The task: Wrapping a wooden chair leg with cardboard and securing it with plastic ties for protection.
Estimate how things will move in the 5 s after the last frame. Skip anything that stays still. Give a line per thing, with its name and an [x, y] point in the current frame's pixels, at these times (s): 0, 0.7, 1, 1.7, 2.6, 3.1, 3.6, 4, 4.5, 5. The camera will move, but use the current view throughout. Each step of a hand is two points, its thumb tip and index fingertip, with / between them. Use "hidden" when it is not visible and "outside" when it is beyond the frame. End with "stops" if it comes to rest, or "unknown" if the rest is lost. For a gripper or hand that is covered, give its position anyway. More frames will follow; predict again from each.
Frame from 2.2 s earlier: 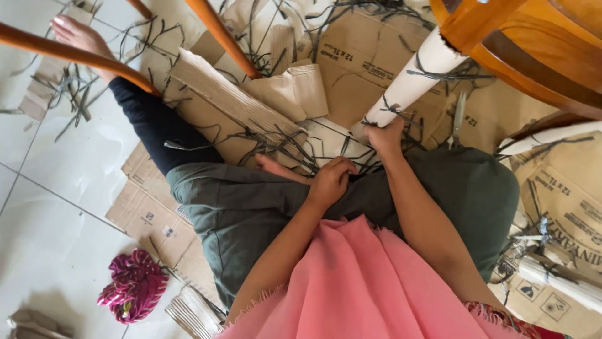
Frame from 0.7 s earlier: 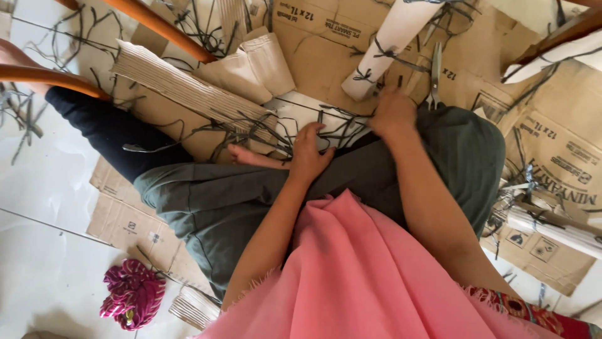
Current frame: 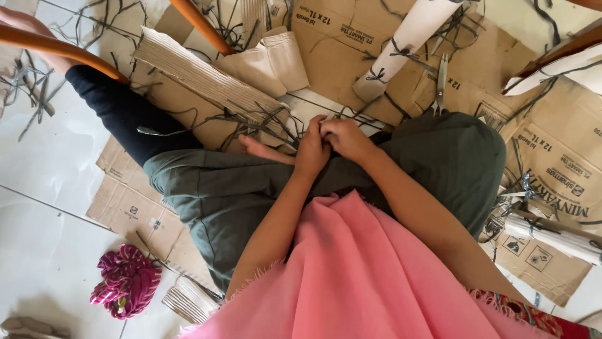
dark grey plastic tie: [326, 130] [344, 130] [360, 130] [332, 108] [271, 124] [270, 128] [275, 125] [276, 137] hidden hidden
left hand: [326, 140]/[323, 117] [338, 135]/[344, 128] [353, 130]/[360, 124] [338, 140]/[338, 121] [282, 126]/[285, 122] [256, 129]/[253, 119] [273, 134]/[241, 125] [274, 140]/[278, 134] [213, 159]/[222, 154] [198, 164]/[190, 152]
right hand: [327, 136]/[321, 137] [386, 115]/[386, 105] [380, 111]/[385, 112] [330, 115]/[336, 106] [292, 163]/[296, 144] [281, 129]/[279, 127] [272, 128]/[287, 91] [274, 144]/[262, 136] [193, 186]/[182, 191] [161, 228]/[157, 229]

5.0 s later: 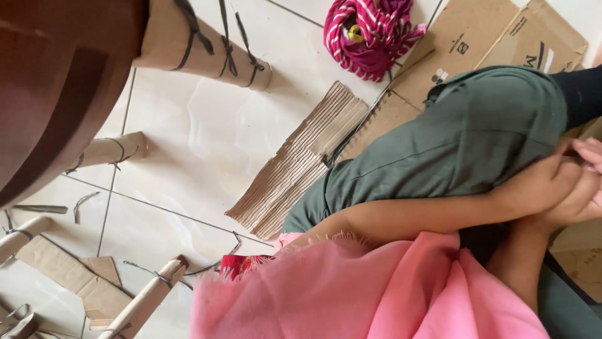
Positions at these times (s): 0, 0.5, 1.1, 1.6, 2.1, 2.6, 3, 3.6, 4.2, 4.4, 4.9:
corrugated cardboard strip: [296, 160] [296, 160] [321, 136] [355, 139] [490, 83] outside outside outside outside outside outside
left hand: [574, 164]/[584, 151] [591, 228]/outside [316, 168]/[293, 136] [347, 141]/[348, 136] [401, 144]/[405, 139] [525, 280]/[588, 301] [546, 312]/[562, 325] outside outside outside outside
right hand: [565, 157]/[562, 148] outside [355, 180]/[350, 167] [361, 146]/[343, 107] [400, 132]/[398, 122] outside outside outside outside outside outside

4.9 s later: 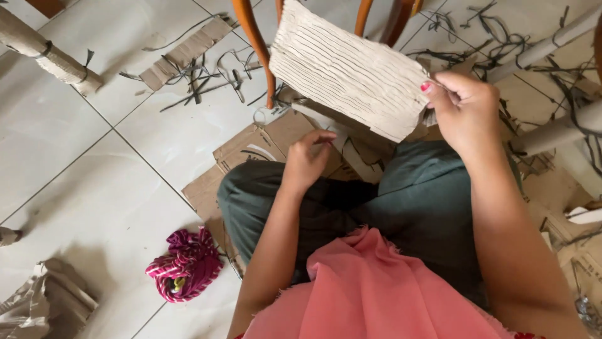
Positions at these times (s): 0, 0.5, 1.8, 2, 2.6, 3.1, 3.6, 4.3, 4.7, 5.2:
corrugated cardboard strip: [350, 73] [316, 134] [325, 145] [325, 145] [316, 155] [318, 152] [317, 148] [348, 130] [361, 115] [359, 120]
orange wooden side table with drawer: [325, 14] [325, 14] outside outside [327, 25] [329, 10] stops
left hand: [324, 145]/[335, 137] [300, 142]/[273, 121] [252, 91]/[266, 83] [248, 95]/[262, 89] [245, 106]/[239, 97] [338, 155]/[337, 139] [336, 160]/[340, 143] [317, 125]/[317, 121] [343, 117]/[327, 100] [362, 133]/[360, 114]
right hand: [428, 84]/[422, 87] [355, 133]/[353, 128] [361, 96]/[367, 90] [358, 103]/[361, 99] [368, 149]/[371, 136] [370, 140]/[370, 136] [367, 148]/[365, 139] [380, 117]/[379, 106] [378, 113]/[390, 114] [374, 135]/[368, 93]

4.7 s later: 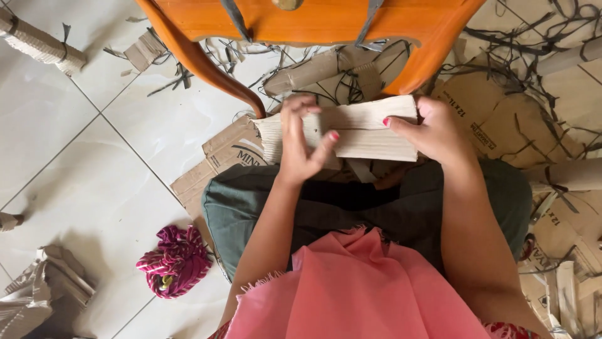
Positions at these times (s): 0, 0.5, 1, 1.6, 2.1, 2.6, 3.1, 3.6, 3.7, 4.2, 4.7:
corrugated cardboard strip: [362, 130] [357, 139] [321, 122] [228, 74] [240, 65] [226, 63] [217, 67] [233, 69] [226, 68] stops
left hand: [338, 133]/[320, 109] [358, 157]/[357, 133] [306, 126]/[272, 123] [201, 80]/[140, 59] [233, 74]/[181, 45] [235, 64]/[234, 59] [171, 67]/[214, 46] [208, 55]/[242, 64] [196, 47]/[234, 48] [196, 45]/[230, 47] [181, 47]/[217, 19]
right hand: [384, 127]/[399, 128] [374, 161]/[371, 106] [332, 121]/[343, 117] [260, 81]/[265, 72] [265, 78]/[270, 75] [256, 63]/[258, 69] [250, 70]/[243, 61] [242, 81]/[269, 62] [239, 81]/[250, 65] [234, 91]/[237, 59] [237, 78]/[231, 78]

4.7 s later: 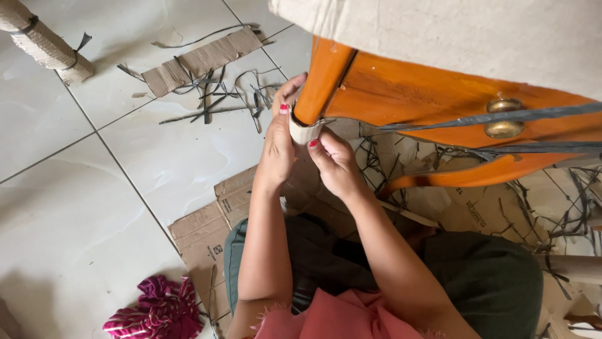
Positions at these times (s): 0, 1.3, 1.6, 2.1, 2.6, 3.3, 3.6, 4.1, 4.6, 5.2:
corrugated cardboard strip: [305, 132] [305, 138] [305, 140] [316, 140] [306, 140] [302, 141] stops
dark grey plastic tie: hidden hidden hidden hidden [351, 169] [355, 166] [355, 145] [320, 151] [359, 215] [370, 186]
left hand: [283, 108]/[314, 88] [281, 135]/[292, 120] [280, 135]/[289, 136] [292, 128]/[302, 130] [284, 137]/[300, 131] [287, 135]/[297, 114] [285, 132]/[295, 110] [288, 137]/[303, 127] [292, 135]/[297, 105] [289, 137]/[301, 119]
right hand: [308, 140]/[297, 136] [365, 204]/[361, 201] [379, 217]/[393, 204] [362, 217]/[358, 204] [358, 178]/[361, 162] [366, 154]/[351, 140] [358, 135]/[357, 128] [327, 131]/[328, 141] [346, 193]/[340, 194] [336, 172]/[333, 168]

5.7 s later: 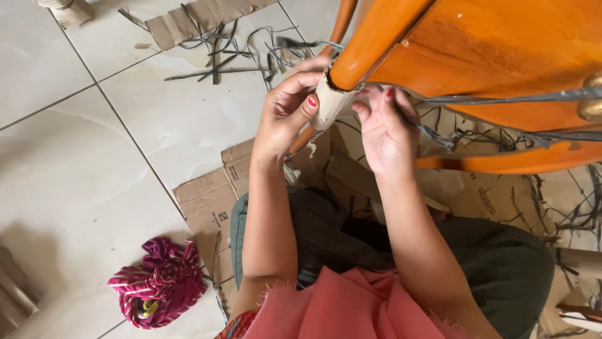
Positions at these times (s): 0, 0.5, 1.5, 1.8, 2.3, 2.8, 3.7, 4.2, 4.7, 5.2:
corrugated cardboard strip: [331, 102] [322, 106] [320, 91] stops
dark grey plastic tie: [390, 102] [364, 95] [345, 120] [340, 123] [328, 110] [323, 98] [338, 109] [329, 115] [334, 100] [348, 108]
left hand: [317, 98]/[328, 78] [317, 99]/[323, 80] [331, 114]/[326, 111] [332, 109]/[299, 117] [334, 121]/[314, 105] [335, 115]/[293, 102] [336, 120]/[337, 112] [302, 93]/[321, 102] [278, 83]/[302, 91] [344, 130]/[340, 106]
right hand: [385, 95]/[377, 98] [357, 103]/[356, 92] [340, 131]/[336, 122] [335, 120]/[329, 119] [330, 116]/[344, 111] [343, 103]/[334, 98] [357, 111]/[348, 119] [340, 138]/[347, 145] [373, 115]/[370, 131] [358, 132]/[369, 150]

